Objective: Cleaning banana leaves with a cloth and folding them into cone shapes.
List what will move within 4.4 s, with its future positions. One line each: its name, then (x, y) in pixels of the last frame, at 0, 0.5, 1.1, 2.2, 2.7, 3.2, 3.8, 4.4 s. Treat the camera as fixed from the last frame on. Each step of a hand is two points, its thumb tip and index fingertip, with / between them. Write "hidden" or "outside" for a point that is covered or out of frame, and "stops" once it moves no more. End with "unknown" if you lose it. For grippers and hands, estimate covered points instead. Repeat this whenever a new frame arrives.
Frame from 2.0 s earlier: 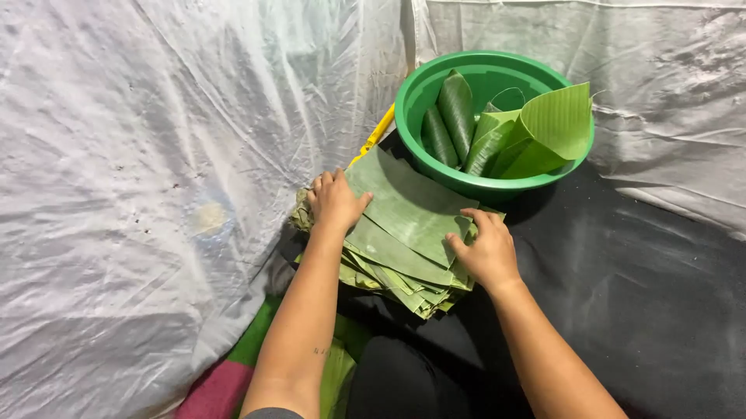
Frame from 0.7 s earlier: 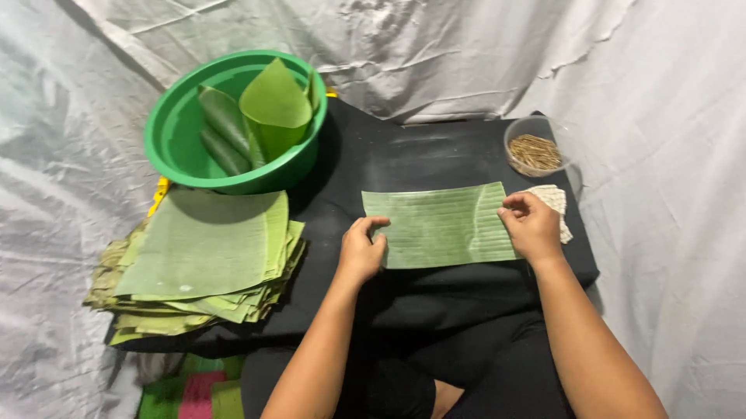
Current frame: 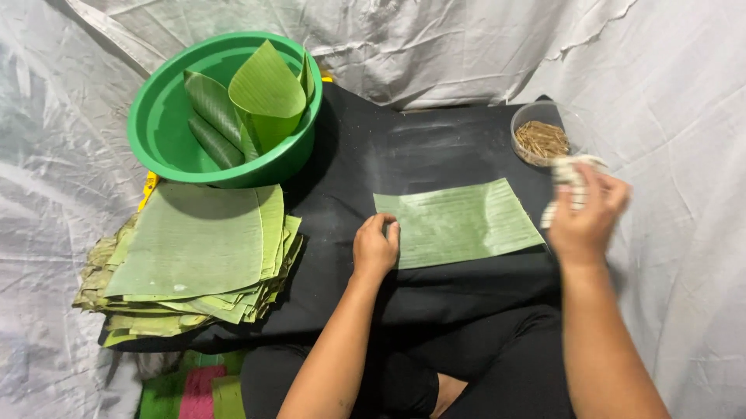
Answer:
white checkered cloth: (571, 186) (462, 217) (424, 227) (440, 214) (509, 190) (463, 196) (420, 203) (501, 182)
left hand: (394, 226)/(392, 223) (397, 231)/(396, 226) (398, 233)/(396, 230) (395, 235)/(398, 234) (398, 239)/(399, 239) stops
right hand: (567, 189)/(576, 165) (454, 235)/(444, 218) (405, 252)/(410, 227) (428, 234)/(429, 213) (496, 205)/(500, 186) (453, 214)/(452, 194) (415, 221)/(412, 204) (490, 195)/(492, 176)

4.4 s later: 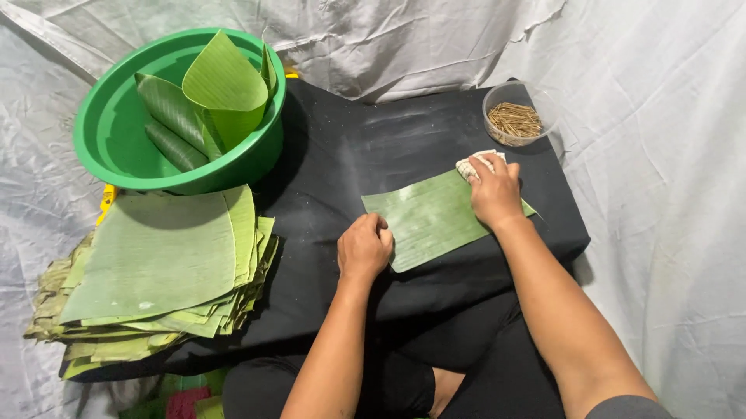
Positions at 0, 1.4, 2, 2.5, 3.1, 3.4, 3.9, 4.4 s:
white checkered cloth: (479, 166) (429, 215) (464, 187) (445, 190) (404, 193) (457, 171) (414, 207) (516, 196)
right hand: (469, 180)/(469, 161) (427, 236)/(410, 220) (459, 199)/(452, 182) (441, 210)/(438, 188) (399, 212)/(393, 189) (454, 188)/(452, 167) (411, 227)/(407, 207) (505, 213)/(509, 189)

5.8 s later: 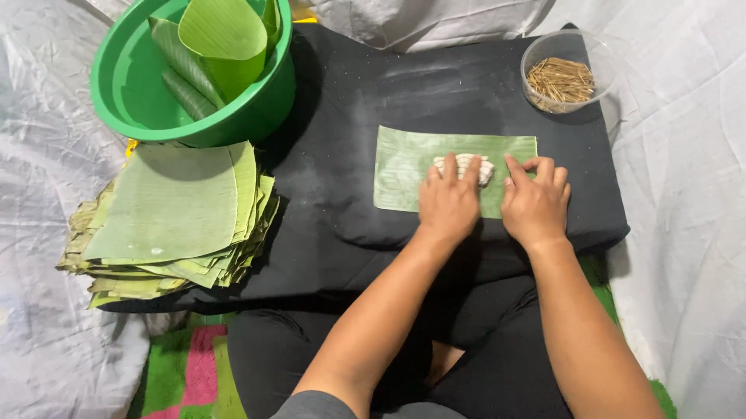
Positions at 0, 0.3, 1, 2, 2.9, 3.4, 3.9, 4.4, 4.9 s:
white checkered cloth: (464, 170) (376, 163) (461, 177) (463, 161) (484, 161) (372, 145) (495, 152) (390, 136) (489, 169)
left hand: (470, 182)/(476, 159) (379, 176)/(385, 157) (466, 192)/(478, 168) (465, 171)/(474, 151) (487, 171)/(495, 154) (369, 148)/(376, 136) (501, 167)/(507, 145) (391, 141)/(400, 127) (501, 183)/(500, 159)

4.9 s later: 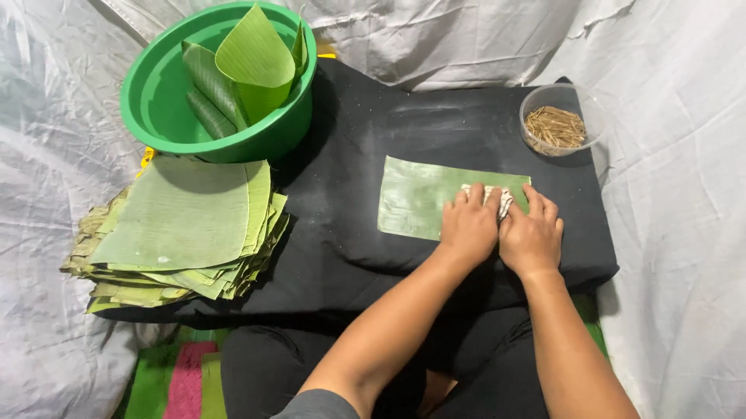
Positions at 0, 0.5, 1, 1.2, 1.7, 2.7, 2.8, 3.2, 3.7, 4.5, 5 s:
white checkered cloth: (487, 200) (374, 181) (476, 208) (454, 206) (359, 197) (368, 202) (396, 193) (439, 198) (408, 180) (381, 160) (355, 191)
left hand: (499, 214)/(497, 191) (377, 182)/(384, 165) (489, 214)/(491, 200) (469, 216)/(465, 197) (373, 190)/(376, 184) (374, 195)/(381, 185) (407, 188)/(413, 178) (451, 203)/(460, 190) (406, 188)/(413, 172) (381, 168)/(384, 157) (380, 210)/(380, 197)
right hand: (506, 219)/(505, 206) (505, 217)/(504, 195) (506, 217)/(504, 193) (506, 216)/(505, 193) (503, 215)/(502, 193) (504, 214)/(504, 192) (506, 214)/(506, 192) (505, 213)/(504, 191) (504, 214)/(504, 192) (505, 215)/(504, 194) (505, 215)/(517, 190)

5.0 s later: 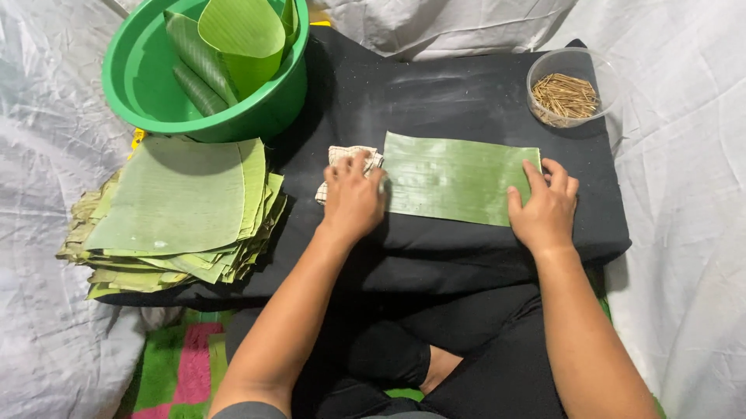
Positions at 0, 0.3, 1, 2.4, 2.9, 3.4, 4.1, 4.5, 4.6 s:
rectangular banana leaf piece: (460, 180) (459, 181) (472, 169) (463, 191) stops
white checkered cloth: (349, 170) (343, 193) (343, 193) (409, 155) (431, 193) (419, 174) (384, 173) (494, 169) (497, 173)
left hand: (381, 189)/(381, 176) (400, 220)/(402, 194) (375, 158)/(376, 142) (395, 155)/(403, 139) (429, 189)/(436, 175) (416, 175)/(417, 153) (387, 175)/(385, 159) (492, 171)/(504, 156) (496, 177)/(506, 164)
right hand: (512, 193)/(525, 166) (513, 191)/(534, 158) (588, 175)/(590, 167) (516, 197)/(517, 183) (519, 195)/(517, 180) stops

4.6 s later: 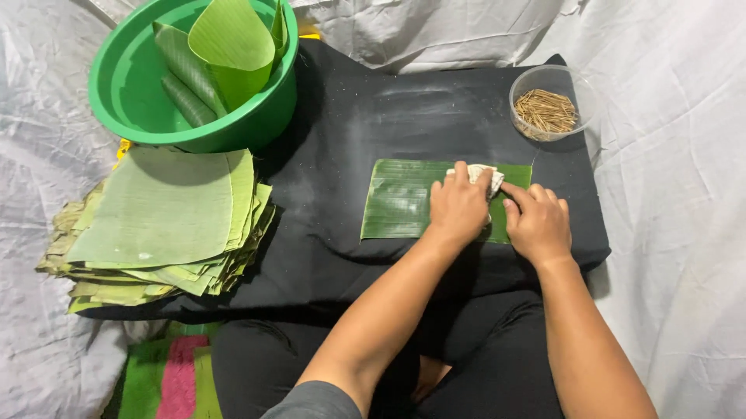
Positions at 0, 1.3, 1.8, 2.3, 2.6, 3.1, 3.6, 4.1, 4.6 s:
white checkered cloth: (479, 183) (382, 169) (477, 194) (368, 185) (473, 208) (370, 205) (478, 218) (368, 215) (477, 196)
left hand: (479, 186)/(489, 174) (382, 175)/(392, 162) (481, 201)/(490, 188) (372, 186)/(376, 173) (476, 213)/(487, 201) (376, 208)/(379, 192) (480, 225)/(490, 205) (371, 218)/(371, 201) (478, 203)/(486, 188)

